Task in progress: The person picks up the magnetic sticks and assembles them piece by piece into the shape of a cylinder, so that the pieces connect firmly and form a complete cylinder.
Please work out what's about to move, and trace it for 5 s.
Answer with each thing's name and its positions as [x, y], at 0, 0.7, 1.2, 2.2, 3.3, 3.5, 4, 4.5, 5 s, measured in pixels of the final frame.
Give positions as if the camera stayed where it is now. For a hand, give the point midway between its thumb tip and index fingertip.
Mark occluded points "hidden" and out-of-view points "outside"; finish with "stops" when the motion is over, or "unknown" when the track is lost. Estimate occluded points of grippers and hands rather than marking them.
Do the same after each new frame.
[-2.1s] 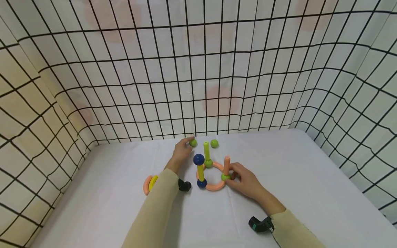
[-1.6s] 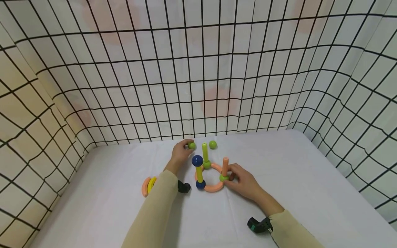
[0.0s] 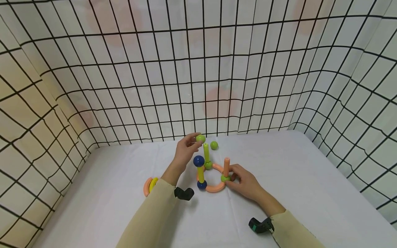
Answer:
left hand: [204, 137] [207, 138] [210, 140] [207, 141] [202, 171] [203, 172] [205, 176] [207, 178] [209, 179]

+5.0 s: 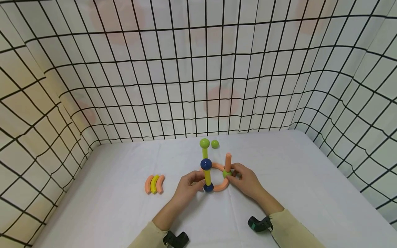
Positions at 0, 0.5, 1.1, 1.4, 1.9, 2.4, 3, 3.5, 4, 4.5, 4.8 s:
pink curved magnetic stick: [148, 184] [148, 184] [148, 184] [148, 184] [148, 184] [147, 185] [147, 184] [147, 183] [143, 181] [151, 170] [166, 166]
left hand: [210, 177] [209, 176] [193, 169] [175, 165] [153, 169] [152, 176] [151, 178] [151, 179] [149, 175] [157, 165] [170, 160]
right hand: [229, 172] [229, 172] [229, 172] [229, 171] [229, 171] [229, 171] [236, 171] [226, 183] [216, 180] [210, 179] [209, 180]

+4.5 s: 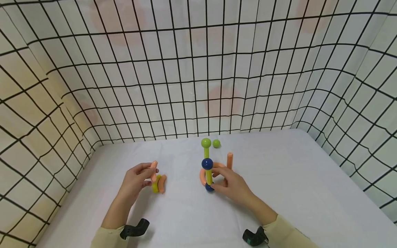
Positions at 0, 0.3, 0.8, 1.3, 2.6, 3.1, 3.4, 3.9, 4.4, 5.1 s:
pink curved magnetic stick: [153, 170] [168, 166] [184, 160] [197, 155] stops
left hand: [159, 165] [171, 160] [188, 154] [200, 149] [202, 148] [197, 153] [195, 162] [203, 172] [211, 181] [212, 184]
right hand: [212, 178] [211, 180] [212, 181] [212, 182] [212, 183] [215, 176] [224, 168] [241, 154] [232, 164] [230, 171]

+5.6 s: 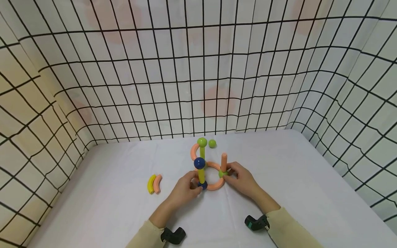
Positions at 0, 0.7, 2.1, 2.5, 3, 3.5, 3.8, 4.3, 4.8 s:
magnetic stick structure with pink ring base: [208, 173] [207, 172] [202, 164] stops
green magnetic ball: [202, 142] [202, 141] [211, 139] stops
pink curved magnetic stick: [194, 151] [192, 148] [198, 136] stops
left hand: [206, 182] [201, 179] [193, 164] stops
right hand: [225, 172] [224, 175] [214, 180] [215, 179] [211, 176] [209, 176] [209, 175] [209, 174] [220, 154]

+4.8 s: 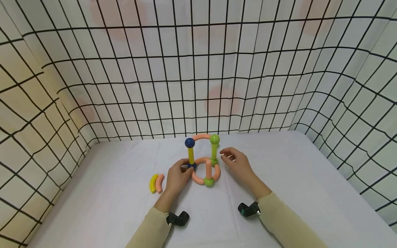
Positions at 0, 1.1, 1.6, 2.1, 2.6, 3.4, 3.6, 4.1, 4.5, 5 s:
green magnetic ball: [218, 145] [219, 146] [218, 146] [219, 146] [222, 149] [227, 150] [224, 150] [215, 154] [210, 157] [208, 157]
left hand: [195, 163] [195, 162] [196, 162] [196, 162] [195, 162] [191, 158] [196, 158] [210, 163] [212, 165] [214, 167]
right hand: [223, 155] [220, 140] [219, 142] [220, 144] [224, 147] [228, 147] [226, 148] [217, 152] [213, 155] [211, 157]

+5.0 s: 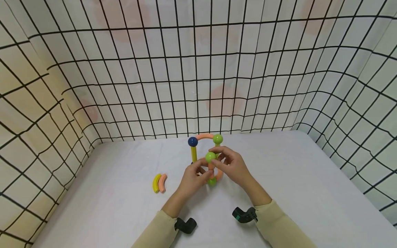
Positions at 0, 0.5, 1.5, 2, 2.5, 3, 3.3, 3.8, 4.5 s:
left hand: [216, 167] [216, 168] [203, 163] [193, 161] [195, 163] [197, 162] [198, 162] [197, 161] [190, 162]
right hand: [214, 156] [216, 155] [229, 149] [221, 156] [220, 159] [223, 159] [225, 160] stops

